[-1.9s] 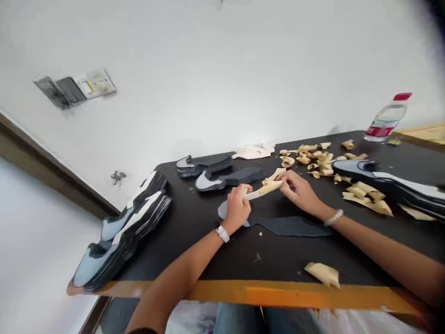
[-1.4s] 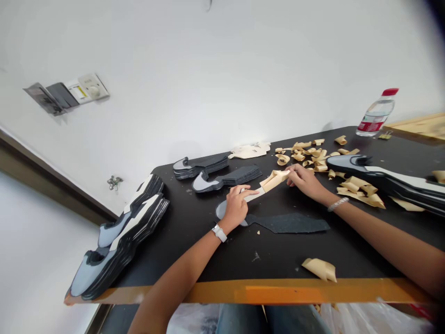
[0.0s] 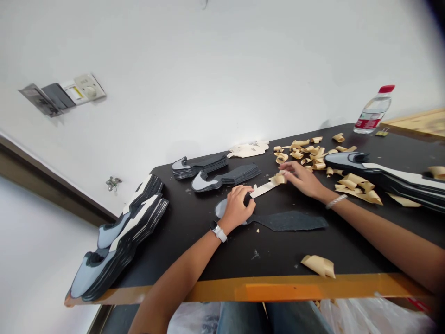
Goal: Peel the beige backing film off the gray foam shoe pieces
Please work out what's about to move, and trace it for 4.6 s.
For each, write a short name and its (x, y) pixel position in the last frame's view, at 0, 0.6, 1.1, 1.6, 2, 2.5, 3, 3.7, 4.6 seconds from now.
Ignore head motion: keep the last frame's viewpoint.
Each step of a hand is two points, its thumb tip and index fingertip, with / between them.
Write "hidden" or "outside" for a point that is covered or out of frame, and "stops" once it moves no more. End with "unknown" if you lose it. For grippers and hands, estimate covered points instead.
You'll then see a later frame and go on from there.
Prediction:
cream-white shaped adhesive strip: (263, 189) (274, 193) (251, 211) (246, 197) (245, 191) (245, 193) (243, 197) (246, 198) (249, 198)
beige backing film: (280, 178) (275, 179) (267, 195) (269, 197) (276, 188) hidden hidden hidden hidden
left hand: (251, 201)/(256, 192) (269, 211)/(266, 203) (262, 203)/(258, 197) unknown
right hand: (283, 174)/(282, 169) (271, 180)/(278, 182) (257, 197)/(272, 202) (258, 194)/(270, 202) (267, 180)/(271, 190) (284, 167)/(284, 167) (263, 197)/(254, 194) (262, 198)/(257, 197) (262, 200)/(259, 199)

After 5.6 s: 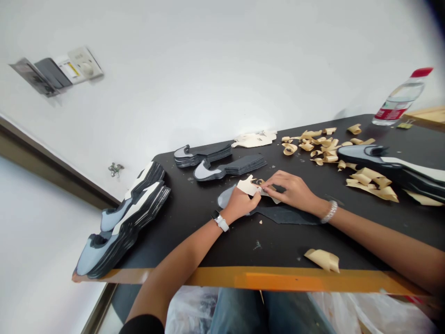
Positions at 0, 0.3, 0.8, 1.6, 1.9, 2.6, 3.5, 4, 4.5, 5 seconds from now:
cream-white shaped adhesive strip: (253, 188) (254, 189) (254, 187) (254, 189) (254, 188) (253, 187) (254, 187) (256, 188) (249, 185) (245, 183)
beige backing film: hidden hidden hidden hidden hidden hidden hidden hidden (287, 168) (275, 167)
left hand: (259, 192)/(264, 194) (259, 192)/(264, 192) (257, 191)/(263, 191) (259, 191)/(263, 192) (259, 191)/(263, 192) (259, 191)/(264, 192) (259, 192)/(263, 192) (259, 192)/(264, 192) (252, 187)/(259, 180) (250, 185)/(255, 179)
right hand: (268, 189)/(262, 188) (267, 189)/(264, 189) (268, 190)/(261, 187) (268, 189)/(262, 188) (268, 190)/(261, 188) (268, 189)/(263, 187) (268, 190)/(263, 189) (269, 185)/(270, 185) (282, 171)/(279, 166) (279, 170)/(277, 170)

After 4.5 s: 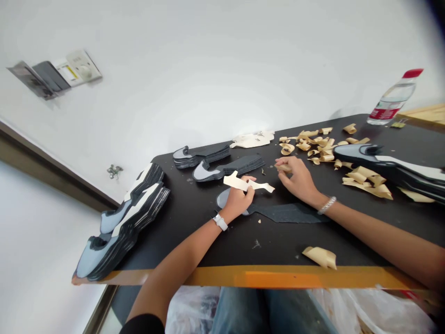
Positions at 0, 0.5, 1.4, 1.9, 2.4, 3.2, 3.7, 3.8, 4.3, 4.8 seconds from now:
cream-white shaped adhesive strip: (247, 185) (244, 183) (242, 186) (238, 192) (236, 184) (231, 181) (265, 200) (268, 195) (280, 167) (293, 150)
gray foam shoe piece: (267, 212) (267, 212) (267, 212) (267, 212) (267, 212) (267, 212) (267, 212) (267, 212) (267, 212) (278, 208)
beige backing film: (284, 168) (273, 167) (268, 167) stops
left hand: (251, 187)/(257, 180) (248, 185)/(253, 179) (258, 187)/(257, 172) (262, 189)/(264, 194) (256, 183)/(261, 196) (257, 187)/(260, 183) (255, 188)/(255, 186) (253, 186)/(252, 184) (264, 191)/(255, 176) (288, 220)/(285, 201)
right hand: (280, 171)/(276, 166) (276, 170)/(275, 170) (265, 185)/(266, 184) (265, 190)/(264, 190) (267, 190)/(259, 186) (278, 169)/(280, 175) (265, 194)/(254, 181) (267, 190)/(252, 182) (281, 170)/(270, 164) (296, 155)/(298, 144)

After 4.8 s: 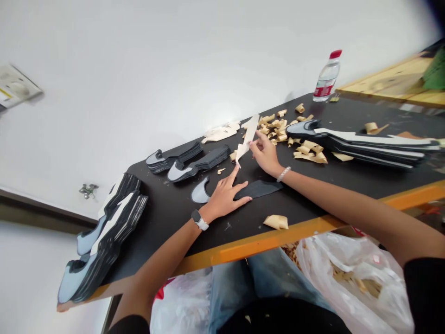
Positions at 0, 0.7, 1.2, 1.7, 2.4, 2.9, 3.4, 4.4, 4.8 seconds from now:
cream-white shaped adhesive strip: (248, 137) (247, 142) (232, 175) (235, 193) (235, 194) stops
gray foam shoe piece: (243, 191) (225, 215) (247, 209) (248, 218) (248, 219) (249, 221) (251, 224) stops
left hand: (251, 200)/(249, 184) (247, 198)/(239, 187) (224, 187)/(224, 185) (224, 191)/(222, 188) (224, 192)/(222, 186) (224, 193)/(222, 187) (216, 183)/(220, 187) stops
right hand: (250, 142)/(252, 132) (248, 144)/(251, 136) (229, 169)/(226, 165) (224, 180)/(227, 181) (224, 180)/(228, 182) (224, 183)/(229, 184) stops

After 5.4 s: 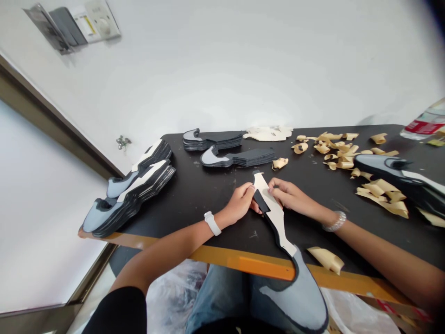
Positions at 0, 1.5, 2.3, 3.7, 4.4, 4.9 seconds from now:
cream-white shaped adhesive strip: (274, 210) (271, 214) (272, 217) (275, 209) (265, 197) (263, 197)
gray foam shoe piece: (284, 248) (273, 247) (275, 249) (297, 237) (286, 221) (285, 223)
left hand: (258, 187)/(257, 193) (255, 184)/(252, 193) (256, 184)/(252, 193) (257, 180)/(258, 192) (254, 179)/(253, 185) (257, 185)/(260, 184)
right hand: (267, 191)/(271, 194) (262, 200)/(268, 198) (264, 192)/(271, 199) (265, 195)/(264, 185) (267, 193)/(268, 191) (265, 195)/(266, 190)

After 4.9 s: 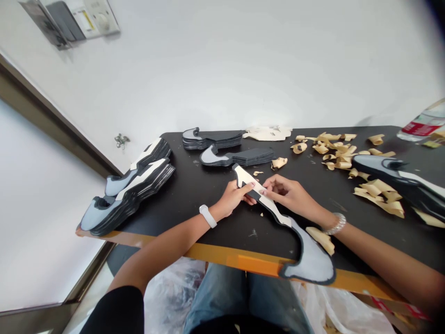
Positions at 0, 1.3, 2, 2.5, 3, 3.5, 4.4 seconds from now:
cream-white shaped adhesive strip: (262, 196) (240, 172) (241, 172) (241, 172) (240, 171) (241, 172) (246, 171)
gray foam shoe piece: (284, 222) (261, 190) (258, 189) (260, 191) (262, 191) (265, 193) (262, 200)
left hand: (256, 184)/(259, 183) (243, 172)/(243, 180) (246, 174)/(249, 183) (243, 172)/(242, 181) (243, 171)/(243, 181) (245, 171)/(246, 181) (254, 178)/(254, 187)
right hand: (264, 194)/(265, 189) (263, 194)/(259, 185) (265, 197)/(260, 194) (263, 196)/(259, 187) (268, 190)/(263, 182) (267, 189)/(262, 184) (271, 197)/(251, 196)

